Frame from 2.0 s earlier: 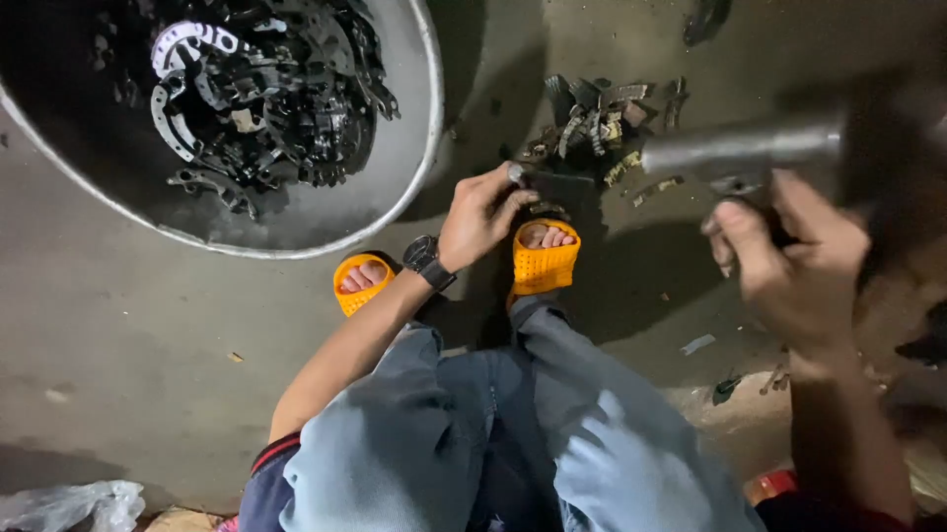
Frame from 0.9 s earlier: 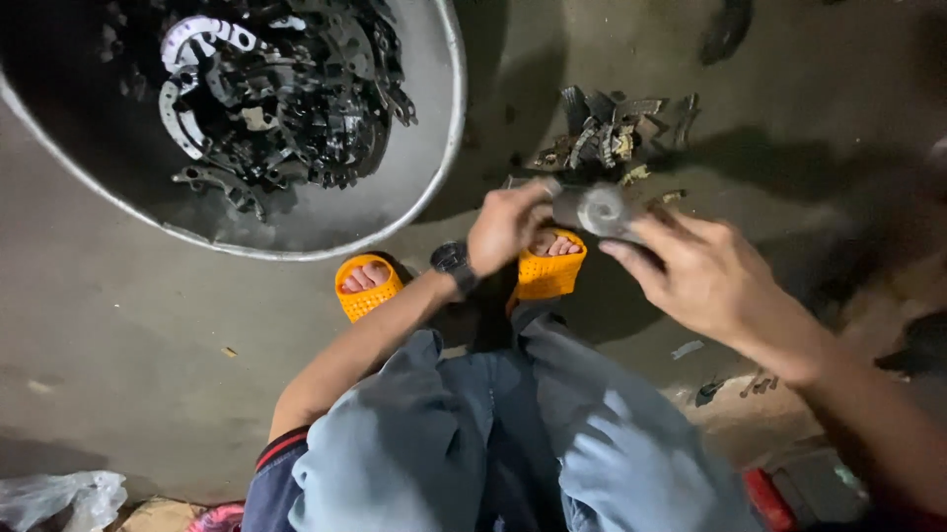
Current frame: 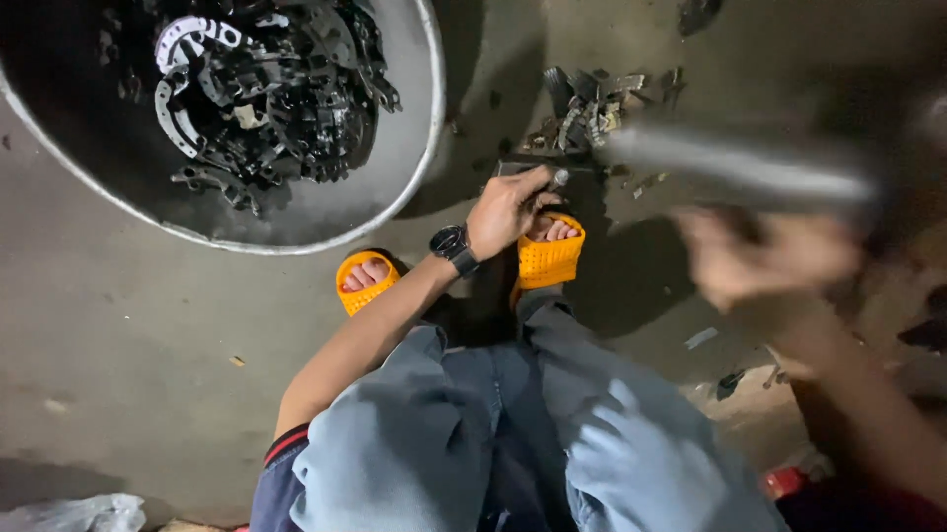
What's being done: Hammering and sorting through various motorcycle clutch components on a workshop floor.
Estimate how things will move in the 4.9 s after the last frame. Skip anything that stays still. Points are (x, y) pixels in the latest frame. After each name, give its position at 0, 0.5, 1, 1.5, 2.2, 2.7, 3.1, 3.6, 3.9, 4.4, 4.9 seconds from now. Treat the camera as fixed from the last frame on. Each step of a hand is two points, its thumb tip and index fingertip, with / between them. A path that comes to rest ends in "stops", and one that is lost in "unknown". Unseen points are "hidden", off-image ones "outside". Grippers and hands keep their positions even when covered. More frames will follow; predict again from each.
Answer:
steel hammer: (747, 180) (653, 231) (705, 362) (672, 289) (594, 188) (699, 185) (703, 211) (696, 222) (688, 221) (694, 242) (711, 239)
steel chisel: (556, 180) (555, 96) (483, 137) (483, 137) (503, 187) (531, 203) (541, 213) (559, 220) (557, 220) (573, 235) (530, 200)
left hand: (554, 195)/(548, 199) (522, 120)/(536, 106) (570, 217)/(582, 202) (516, 192)/(523, 169) (505, 218)/(499, 208) (545, 217)/(534, 219) (546, 222)/(545, 224) (531, 233)/(556, 226) (531, 234)/(553, 228) (541, 234)/(571, 227) (533, 213)/(538, 206)
right hand: (720, 227)/(706, 208) (637, 262)/(622, 275) (684, 373)/(662, 383) (648, 303)/(644, 315) (591, 217)/(593, 187) (692, 218)/(693, 198) (693, 241)/(692, 237) (682, 253)/(684, 262) (678, 254)/(677, 259) (688, 271)/(682, 284) (689, 278)/(701, 284)

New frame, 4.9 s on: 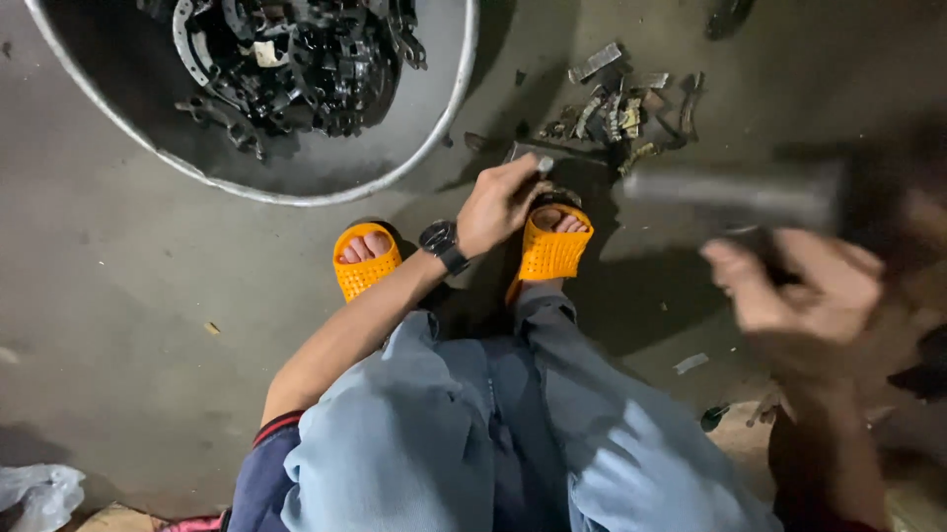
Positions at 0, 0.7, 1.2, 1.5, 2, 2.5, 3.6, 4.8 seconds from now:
steel hammer: (735, 204) (715, 204) (790, 165) (717, 163) (771, 165) (704, 212) (601, 238) (714, 223)
steel chisel: (543, 168) (567, 178) (570, 186) (573, 189) (546, 150) (569, 184) hidden (583, 178)
left hand: (545, 184)/(551, 176) (532, 203)/(562, 186) (532, 201)/(560, 189) (538, 201)/(568, 191) (551, 173)/(551, 161) (547, 200)/(577, 183) (539, 212)/(557, 215) (556, 197)/(587, 183)
right hand: (709, 244)/(721, 254) (694, 238)/(717, 224) (802, 257)/(773, 242) (693, 211)/(727, 230) (731, 211)/(731, 228) (695, 247)/(693, 237) (628, 273)/(637, 236) (704, 253)/(728, 240)

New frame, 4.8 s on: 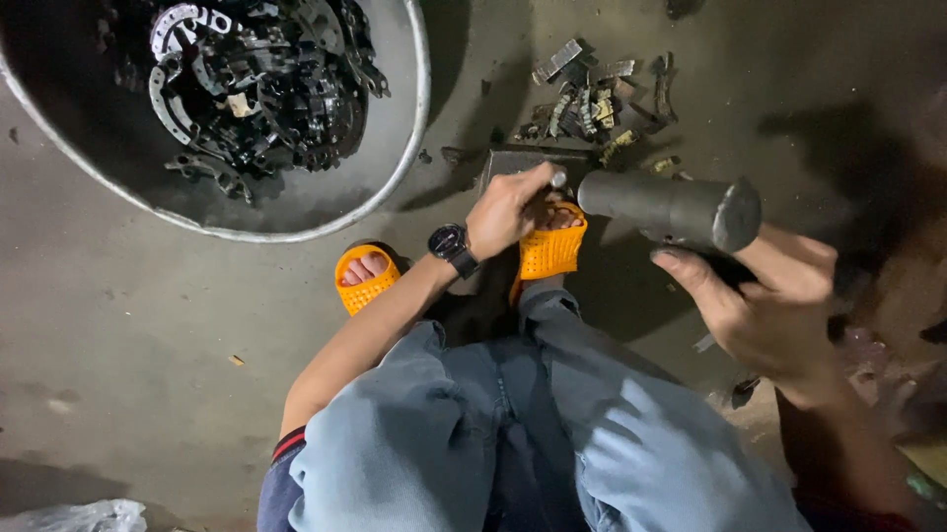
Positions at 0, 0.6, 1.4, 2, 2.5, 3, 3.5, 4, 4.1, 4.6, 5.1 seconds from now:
steel hammer: (673, 219) (736, 106) (677, 105) (639, 130) (682, 78) (562, 166) (608, 145) (633, 350) (620, 361) (641, 312) (635, 294)
steel chisel: (556, 182) (575, 148) (520, 154) (542, 180) (537, 157) (520, 140) (503, 122) (519, 60) (487, 74) stops
clutch shoe with tan lining: (555, 193) (555, 193) (555, 193) (555, 193) (555, 193) (555, 193) (555, 193) (555, 193) (555, 193) (573, 228) (551, 299)
left hand: (535, 202)/(560, 186) (542, 174)/(558, 173) (529, 173)/(532, 163) (512, 199)/(539, 181) (515, 182)/(536, 164) (534, 193)/(535, 191) (497, 164)/(485, 147) (505, 77)/(508, 62) (543, 119)/(551, 106) (584, 239)/(577, 238) (550, 312)/(580, 301)
right hand: (667, 248)/(689, 234) (700, 160)/(740, 189) (678, 152)/(679, 134) (641, 171)/(646, 155) (745, 118)/(698, 113) (591, 198)/(578, 162) (587, 171)/(581, 193) (624, 361)/(632, 366) (609, 368)/(616, 379) (626, 319)/(622, 330) (622, 306)/(628, 309)

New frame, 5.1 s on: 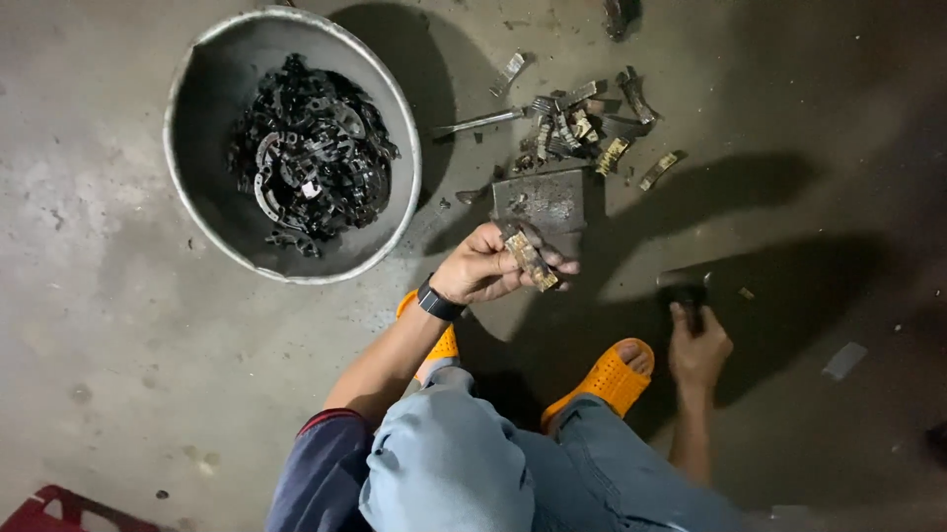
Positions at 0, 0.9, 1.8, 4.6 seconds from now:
steel hammer: (687, 291) (724, 270) (722, 249) (604, 122)
steel chisel: (478, 123) (478, 123) (459, 128) (555, 159)
clutch shoe with tan lining: (530, 256) (293, 206) stops
left hand: (523, 261)/(547, 243) (487, 166)/(495, 136) (485, 152)/(478, 150) (540, 172)/(557, 163)
right hand: (673, 304)/(687, 311) (709, 292)/(714, 282) (710, 270)/(726, 265) (623, 140)/(620, 115)

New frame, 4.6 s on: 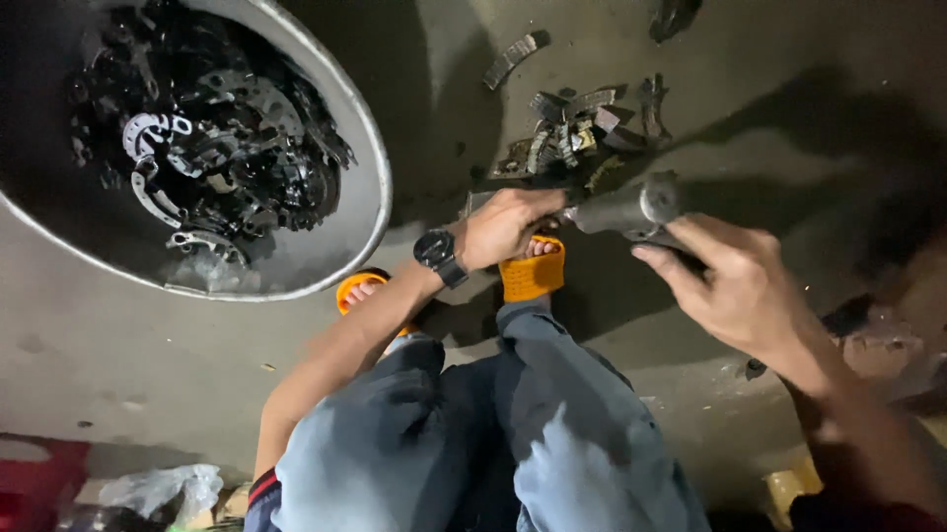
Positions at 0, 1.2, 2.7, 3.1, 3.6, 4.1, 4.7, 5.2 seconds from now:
steel hammer: (633, 216) (598, 443) (662, 311) (694, 312) (593, 278) (576, 266) (577, 247) (605, 263)
steel chisel: (562, 216) (452, 101) stops
dark curved clutch shoe: hidden hidden outside (512, 99) (522, 209) (513, 208) stops
left hand: (539, 217)/(563, 215) (523, 220)/(537, 210) outside (518, 117)/(506, 111) (521, 248)/(512, 230) stops
right hand: (649, 254)/(654, 217) (583, 453)/(609, 448) (664, 331)/(675, 308) (669, 317)/(677, 313) (577, 317)/(586, 313) (556, 292)/(565, 281) (553, 286)/(584, 260) (575, 316)/(601, 291)

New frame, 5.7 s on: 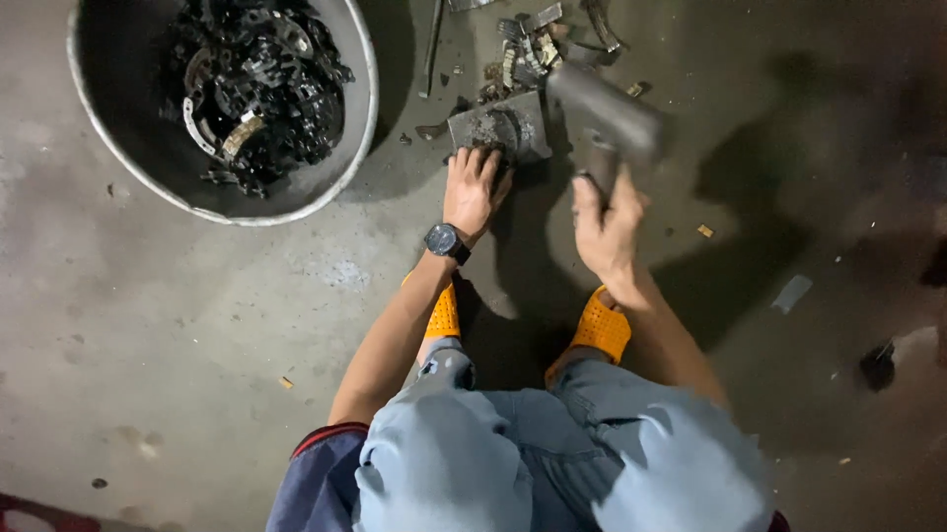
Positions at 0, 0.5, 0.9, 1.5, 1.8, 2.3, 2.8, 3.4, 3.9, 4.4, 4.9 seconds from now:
steel hammer: (602, 130) (607, 153) (582, 150) (601, 175) (605, 137) (611, 100) (640, 210) (654, 224) (679, 238) (726, 239) (722, 247)
dark curved clutch shoe: (499, 130) (493, 128) (494, 128) (511, 156) (509, 144) (511, 152) (404, 173) (290, 120) stops
left hand: (512, 172)/(499, 153) (510, 171)/(495, 151) (510, 169)/(494, 152) (495, 145)/(490, 168) (490, 162)/(476, 137) (497, 164)/(479, 162) (401, 188)/(386, 184) (443, 196)/(434, 158) (492, 187)/(499, 118) (524, 60)/(549, 12) outside
right hand: (582, 181)/(582, 187) (581, 194)/(580, 204) (558, 193)/(569, 197) (588, 218)/(589, 244) (596, 197)/(605, 214) (581, 165)/(599, 180) (628, 253)/(644, 263) (640, 258)/(650, 264) (674, 278)/(671, 289) (709, 278)/(701, 286) (705, 278)/(696, 289)

